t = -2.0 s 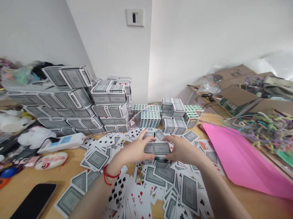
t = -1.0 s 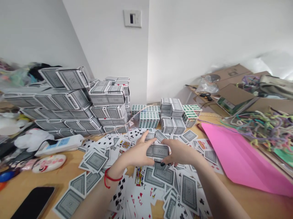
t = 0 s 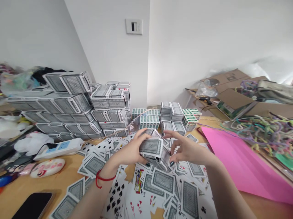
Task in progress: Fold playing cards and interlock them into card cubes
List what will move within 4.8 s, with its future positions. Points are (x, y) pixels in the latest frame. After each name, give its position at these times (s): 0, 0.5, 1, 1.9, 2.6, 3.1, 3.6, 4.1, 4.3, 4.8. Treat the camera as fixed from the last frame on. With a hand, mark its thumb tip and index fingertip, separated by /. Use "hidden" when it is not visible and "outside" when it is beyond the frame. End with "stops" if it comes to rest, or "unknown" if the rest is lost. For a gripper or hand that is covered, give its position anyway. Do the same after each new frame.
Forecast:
interlocked playing-card cube assembly: (155, 151) (158, 146) (159, 147) (158, 149) (158, 149) (158, 148) (158, 149) (158, 148) (158, 148) (160, 147)
left hand: (148, 164)/(154, 142) (156, 163)/(154, 137) (159, 155)/(162, 139) (158, 158)/(161, 145) (157, 159)/(159, 142) (157, 159)/(158, 141) (158, 159)/(159, 143) (161, 158)/(163, 141) (158, 155)/(162, 140) (159, 154)/(165, 155)
right hand: (169, 162)/(163, 133) (166, 158)/(157, 137) (164, 160)/(160, 139) (163, 162)/(163, 146) (162, 163)/(162, 147) (163, 164)/(164, 146) (162, 165)/(163, 147) (162, 164)/(161, 147) (161, 161)/(161, 146) (162, 161)/(162, 147)

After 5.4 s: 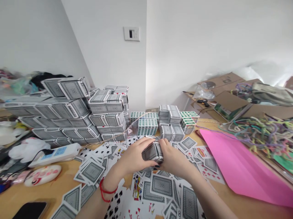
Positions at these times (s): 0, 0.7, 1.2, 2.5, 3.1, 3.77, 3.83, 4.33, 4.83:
interlocked playing-card cube assembly: (154, 151) (156, 134) (162, 131) stops
left hand: (156, 164)/(156, 141) (149, 160)/(165, 154) (149, 142)/(145, 129) (148, 142)/(148, 131) (147, 141)/(146, 130) (147, 141)/(146, 130) (147, 141)/(146, 130) (146, 141)/(145, 130) (150, 143)/(149, 130)
right hand: (157, 167)/(157, 148) (165, 136)/(159, 132) (162, 139)/(165, 125) (163, 137)/(161, 129) (165, 139)/(162, 131) (165, 136)/(156, 131) (165, 136)/(156, 131) (164, 138)/(158, 130) (163, 138)/(157, 130)

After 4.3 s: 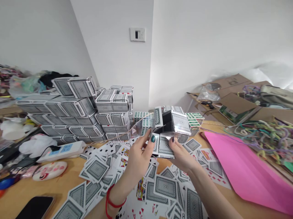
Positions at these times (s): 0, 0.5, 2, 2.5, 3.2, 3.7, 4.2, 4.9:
left hand: (152, 141)/(150, 130) (156, 143)/(154, 130) (162, 153)/(168, 140) (165, 160)/(165, 138) (157, 156)/(168, 143) (163, 158)/(170, 145) (163, 156)/(170, 149) (165, 156)/(164, 145)
right hand: (169, 139)/(162, 131) (168, 138)/(162, 131) (167, 137)/(162, 137) (167, 137)/(163, 139) (170, 136)/(163, 138) (172, 135)/(166, 136) (171, 136)/(164, 138) (174, 139)/(163, 140)

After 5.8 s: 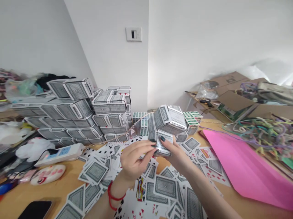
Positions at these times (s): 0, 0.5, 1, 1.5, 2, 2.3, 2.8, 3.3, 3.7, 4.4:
interlocked playing-card cube assembly: (166, 128) (161, 147) (158, 152) (157, 157) (158, 157) (158, 157) (158, 158) stops
left hand: (152, 151)/(153, 145) (152, 152)/(152, 131) (152, 152)/(154, 133) (151, 154)/(155, 135) (153, 155)/(156, 135) (152, 155)/(154, 137) (154, 156)/(154, 138) (151, 152)/(155, 151) (149, 153)/(153, 159) (146, 152)/(149, 159)
right hand: (163, 141)/(159, 133) (160, 154)/(167, 125) (161, 152)/(159, 132) (166, 154)/(160, 139) (166, 155)/(162, 139) (167, 155)/(162, 139) (166, 156)/(161, 140) stops

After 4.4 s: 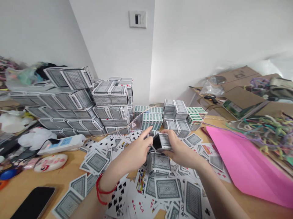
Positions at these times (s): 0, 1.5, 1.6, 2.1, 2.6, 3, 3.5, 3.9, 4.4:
left hand: (148, 146)/(150, 152) (149, 146)/(154, 149) (149, 146)/(154, 149) (151, 148)/(159, 147) (153, 147)/(160, 132) (154, 143)/(155, 127) (158, 147)/(159, 131) (157, 145)/(160, 133) (157, 147)/(157, 135)

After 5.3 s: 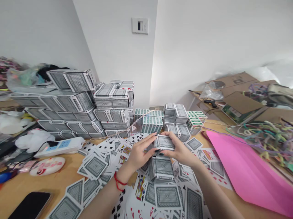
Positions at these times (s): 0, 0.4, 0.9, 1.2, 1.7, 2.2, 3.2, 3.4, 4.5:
interlocked playing-card cube assembly: (161, 156) (161, 157) (161, 157) (161, 157) (160, 157) (161, 152) (160, 140) (162, 143) (155, 153)
left hand: (155, 150)/(158, 138) (155, 150)/(157, 137) (156, 150)/(159, 137) (156, 149)/(156, 135) (155, 149)/(156, 135) (147, 138)/(149, 129) (153, 154)/(147, 123) (153, 155)/(149, 126) (159, 152)/(156, 138)
right hand: (162, 152)/(162, 136) (162, 153)/(162, 136) (162, 154)/(160, 136) (162, 154)/(160, 136) (161, 153)/(161, 136) (170, 141)/(169, 128) (168, 148)/(170, 129) (172, 142)/(173, 126) (161, 147)/(159, 136)

